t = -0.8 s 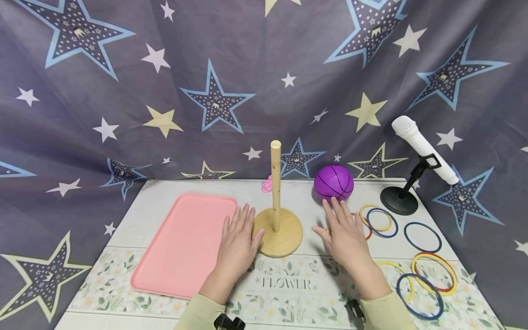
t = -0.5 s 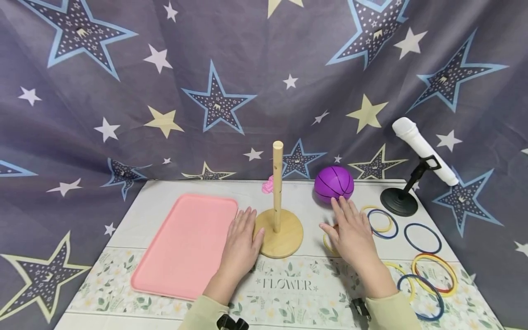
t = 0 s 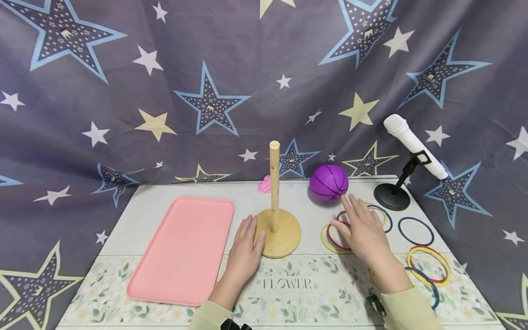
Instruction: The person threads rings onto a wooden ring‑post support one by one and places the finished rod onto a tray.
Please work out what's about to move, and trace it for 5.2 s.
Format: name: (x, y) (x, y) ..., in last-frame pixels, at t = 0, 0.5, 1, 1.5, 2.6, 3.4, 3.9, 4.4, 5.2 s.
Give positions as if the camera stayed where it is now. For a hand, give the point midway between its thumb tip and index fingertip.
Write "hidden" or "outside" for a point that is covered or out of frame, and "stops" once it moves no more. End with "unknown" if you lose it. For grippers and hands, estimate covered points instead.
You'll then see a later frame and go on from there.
small blue ring: (378, 219) (378, 219) (378, 219) (378, 219) (373, 219) (364, 206) (352, 195) (337, 189) (332, 178)
right hand: (332, 208) (349, 210) (358, 215) (362, 220) (362, 231) (364, 214) (359, 198) (348, 193) (345, 181)

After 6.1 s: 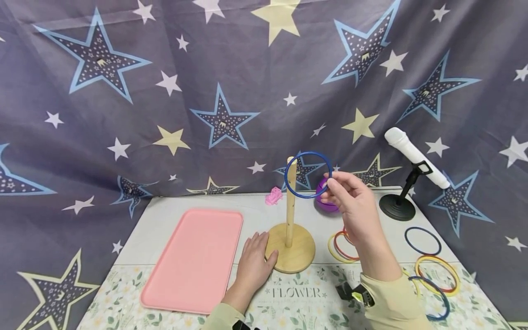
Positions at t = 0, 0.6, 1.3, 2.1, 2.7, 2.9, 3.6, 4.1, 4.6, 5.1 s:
small blue ring: (309, 175) (294, 175) (293, 190) (293, 207) (292, 217) (291, 222) (290, 234) (290, 239) stops
right hand: (324, 179) (306, 179) (304, 192) (303, 209) (301, 216) (300, 220) (298, 228) (297, 233) stops

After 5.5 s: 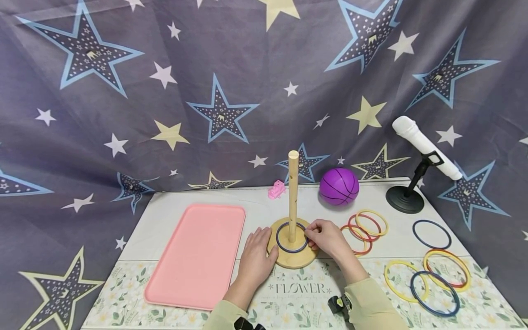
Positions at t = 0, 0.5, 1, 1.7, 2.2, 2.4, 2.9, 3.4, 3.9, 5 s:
yellow ring: (406, 280) (406, 280) (406, 280) (406, 280) (406, 280) (406, 280) (406, 280) (406, 280) (406, 280) (387, 275)
large blue ring: (435, 293) (435, 293) (435, 293) (435, 293) (435, 293) (435, 293) (435, 293) (435, 293) (435, 293) (426, 284)
right hand: (301, 232) (301, 232) (303, 230) (329, 226) (363, 229) (375, 232) (396, 245) (396, 257) (400, 261) (384, 258)

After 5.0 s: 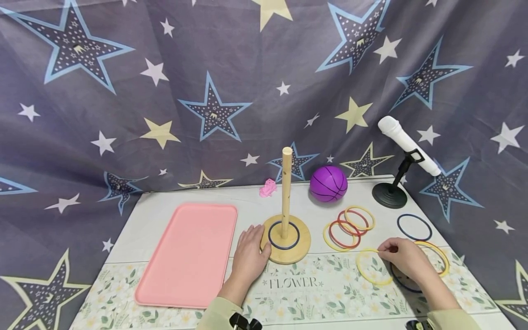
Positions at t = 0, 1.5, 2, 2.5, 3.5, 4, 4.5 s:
yellow ring: (375, 267) (357, 231) (348, 211) (339, 195) (315, 173) (300, 165) (292, 167)
large blue ring: (411, 273) (394, 264) stops
right hand: (372, 251) (359, 217) (357, 199) (350, 185) (328, 165) (314, 158) (305, 161)

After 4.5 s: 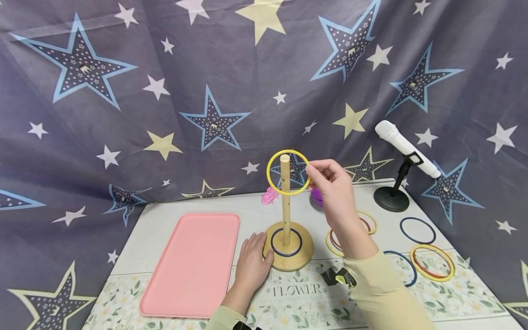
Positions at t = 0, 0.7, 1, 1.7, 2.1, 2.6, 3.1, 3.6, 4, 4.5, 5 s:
yellow ring: (289, 172) (286, 187) (287, 193) (289, 208) (289, 217) (287, 232) (287, 237) stops
right hand: (302, 167) (298, 181) (298, 187) (298, 202) (296, 211) (294, 222) (293, 227) stops

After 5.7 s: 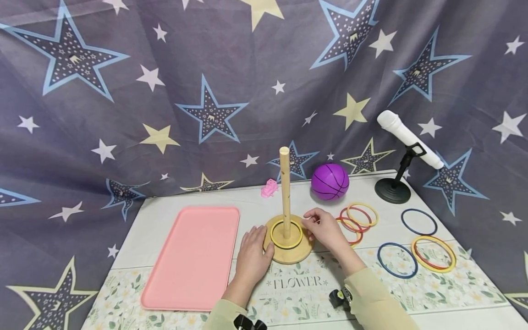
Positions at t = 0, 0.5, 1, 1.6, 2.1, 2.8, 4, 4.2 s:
large blue ring: (398, 260) (398, 260) (398, 260) (398, 260) (398, 260) (398, 260) (385, 258) (385, 257)
large yellow ring: (434, 254) (434, 254) (434, 254) (434, 254) (434, 254) (433, 254) (410, 239) (410, 239)
red ring: (433, 254) (433, 254) (433, 254) (433, 254) (433, 254) (433, 254) (405, 239) (404, 238)
right hand: (298, 219) (320, 212) (356, 214) (394, 229) (414, 241) (407, 250) (387, 241) (389, 239)

